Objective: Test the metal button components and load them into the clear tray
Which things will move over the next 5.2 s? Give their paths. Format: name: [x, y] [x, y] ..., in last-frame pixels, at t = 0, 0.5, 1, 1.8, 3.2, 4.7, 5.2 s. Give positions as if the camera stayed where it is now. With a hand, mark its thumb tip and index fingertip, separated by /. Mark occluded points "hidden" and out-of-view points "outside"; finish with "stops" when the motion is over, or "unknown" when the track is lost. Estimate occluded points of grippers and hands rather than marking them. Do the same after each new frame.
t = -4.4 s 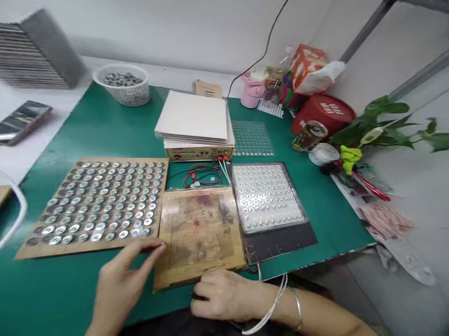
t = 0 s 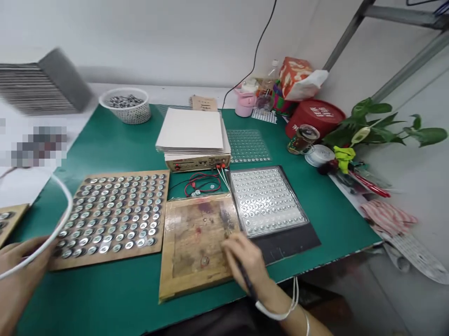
black test probe pen with white cable: [244, 274] [269, 235] [267, 234] [233, 266] [268, 239] [233, 270] [233, 286]
round metal button: hidden hidden hidden hidden [136, 245] [201, 259] hidden
right hand: [233, 245]/[220, 245] [254, 220]/[250, 217] [254, 217]/[251, 215] [210, 261]/[206, 265] [255, 223]/[251, 218] [208, 261]/[210, 270] [229, 256]/[212, 254]

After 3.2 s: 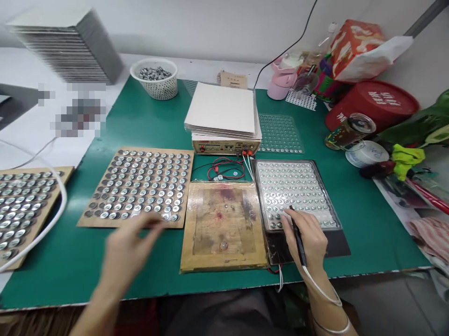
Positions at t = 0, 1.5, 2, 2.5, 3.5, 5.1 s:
black test probe pen with white cable: [298, 240] [255, 262] [256, 279] [308, 240] [258, 259] [319, 249]
round metal button: [164, 219] [222, 244] hidden hidden hidden hidden
round metal button: hidden hidden hidden [105, 190] [224, 247] hidden
left hand: [163, 222]/[160, 223] [161, 213]/[163, 214] [104, 192]/[105, 192] [109, 182]/[102, 191] [224, 248]/[225, 242] [161, 205]/[157, 206]
right hand: [284, 220]/[279, 214] [230, 248]/[230, 257] [253, 249]/[236, 243] [294, 218]/[290, 215] [234, 248]/[228, 253] [301, 224]/[298, 216]

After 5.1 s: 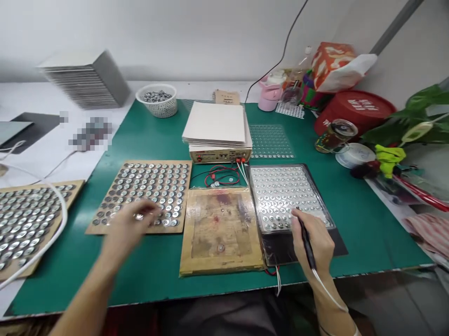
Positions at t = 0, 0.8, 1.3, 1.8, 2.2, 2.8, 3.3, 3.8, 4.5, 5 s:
black test probe pen with white cable: [307, 244] [249, 262] [233, 272] [310, 233] [320, 232] [289, 250] [246, 259] [246, 258] [245, 278] [315, 236]
round metal button: [159, 209] [223, 248] hidden hidden hidden hidden hidden hidden hidden hidden
round metal button: hidden hidden hidden [122, 181] [217, 245] [220, 246] [220, 249] [220, 248] hidden hidden
left hand: [161, 210]/[158, 212] [225, 251]/[220, 249] [124, 179]/[123, 187] [124, 171]/[117, 182] [216, 243]/[214, 248] [220, 248]/[218, 247] [219, 248]/[219, 246] [223, 251]/[219, 249] unknown
right hand: [290, 222]/[288, 214] [226, 249]/[226, 257] [233, 251]/[216, 252] [300, 215]/[296, 212] [297, 217]/[296, 212] [263, 227]/[260, 219] [224, 248]/[221, 256] [222, 247]/[222, 257] [244, 249]/[230, 247] [303, 217]/[301, 213]

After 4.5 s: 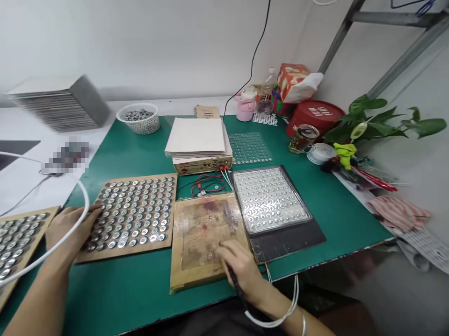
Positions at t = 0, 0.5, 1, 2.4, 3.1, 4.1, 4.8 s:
black test probe pen with white cable: [234, 278] [294, 228] [240, 262] [241, 282] [302, 224] [239, 257] [239, 254]
round metal button: hidden [100, 204] [211, 255] hidden hidden hidden hidden
round metal button: hidden hidden hidden [108, 190] [211, 252] stops
right hand: [231, 250]/[218, 250] [283, 212]/[281, 209] [217, 257]/[212, 262] [233, 264]/[217, 264] [290, 208]/[289, 206] [218, 252]/[213, 256] [219, 252]/[215, 258]

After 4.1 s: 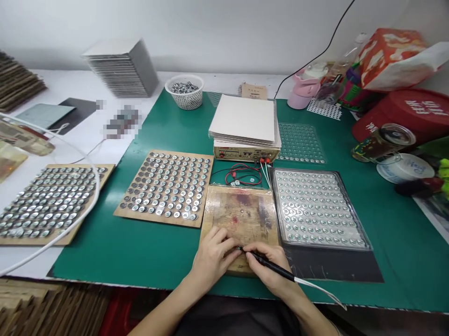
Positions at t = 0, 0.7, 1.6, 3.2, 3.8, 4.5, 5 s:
black test probe pen with white cable: [272, 266] [271, 263] [270, 268] [369, 255] [270, 268] [270, 260] [274, 262]
round metal button: hidden [156, 172] [238, 249] hidden hidden hidden hidden
round metal button: hidden hidden hidden [163, 161] [239, 248] stops
left hand: [240, 248]/[241, 245] [158, 170]/[159, 170] [239, 250]/[238, 248] [171, 157]/[161, 164] [238, 249]/[237, 248] [239, 248]/[239, 247] [239, 252]/[242, 243]
right hand: [249, 252]/[242, 253] [249, 253]/[243, 256] [247, 254]/[242, 259] [360, 234]/[354, 229] [247, 254]/[241, 256] [247, 252]/[243, 257] [250, 252]/[245, 256]

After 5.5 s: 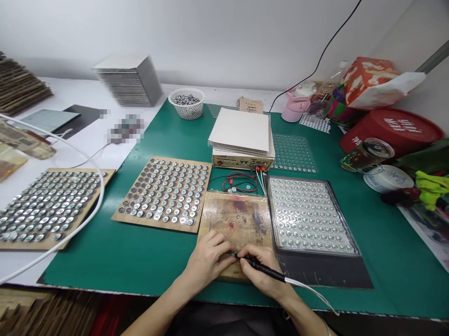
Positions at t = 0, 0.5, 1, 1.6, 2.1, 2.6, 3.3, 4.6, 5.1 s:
black test probe pen with white cable: [265, 269] [262, 276] [247, 279] [371, 267] [372, 270] [382, 267] outside [349, 234] hidden
white cardboard sheet: [240, 130] [240, 130] [240, 130] [240, 130] [246, 130] [254, 113] [336, 184] [313, 217] [313, 217]
clear plastic tray: [294, 153] [294, 153] [294, 153] [294, 153] [294, 153] [294, 153] [406, 197] [306, 218] [310, 212]
left hand: [234, 255]/[231, 254] [235, 255]/[234, 254] [213, 164]/[212, 156] [216, 129]/[211, 131] [221, 132]/[215, 130] [226, 114]/[220, 112] [289, 191]/[275, 193] [200, 233]/[208, 219] [154, 163]/[154, 162]
right hand: [243, 258]/[239, 264] [242, 260]/[239, 268] [244, 265]/[231, 264] [359, 243]/[350, 240] [361, 248]/[353, 240] [379, 245]/[361, 228] outside/[427, 252] [352, 224]/[346, 230] unknown

